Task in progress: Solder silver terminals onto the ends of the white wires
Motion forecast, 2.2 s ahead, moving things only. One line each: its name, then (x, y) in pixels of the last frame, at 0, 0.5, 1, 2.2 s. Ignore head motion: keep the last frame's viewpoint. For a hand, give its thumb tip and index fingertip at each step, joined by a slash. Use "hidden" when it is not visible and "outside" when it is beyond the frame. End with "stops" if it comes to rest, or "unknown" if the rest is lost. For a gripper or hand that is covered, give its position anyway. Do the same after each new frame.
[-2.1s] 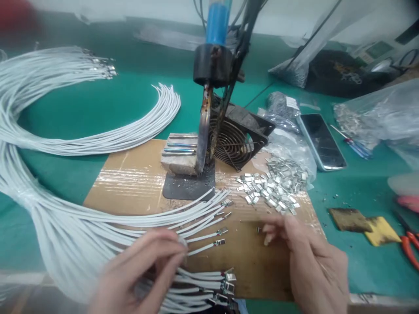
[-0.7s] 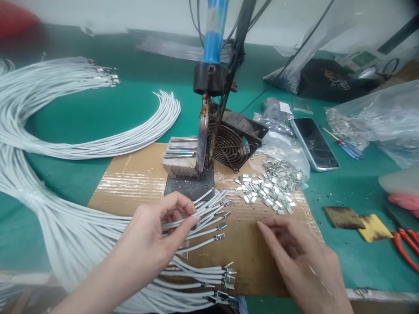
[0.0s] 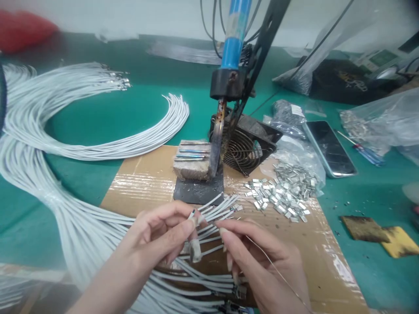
small bunch of white wires: (180, 229) (184, 239) (191, 246) (183, 238)
thin silver solder wire: (275, 267) (271, 272) (282, 270) (274, 255)
left hand: (201, 217)/(201, 229) (211, 232)/(196, 248) (212, 241)/(202, 267) (210, 234)/(198, 254)
right hand: (220, 230)/(216, 222) (216, 232)/(213, 228) (217, 252)/(221, 262) (212, 232)/(220, 252)

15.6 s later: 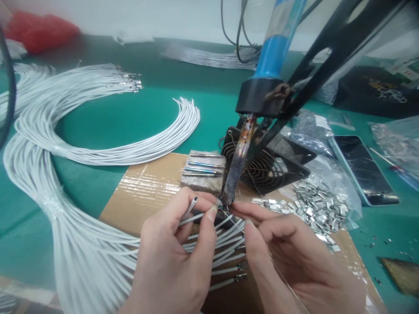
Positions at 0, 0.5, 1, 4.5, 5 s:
left hand: (211, 210)/(217, 221) (212, 214)/(218, 225) (213, 212)/(220, 224) (213, 212)/(220, 225) (214, 212)/(221, 229)

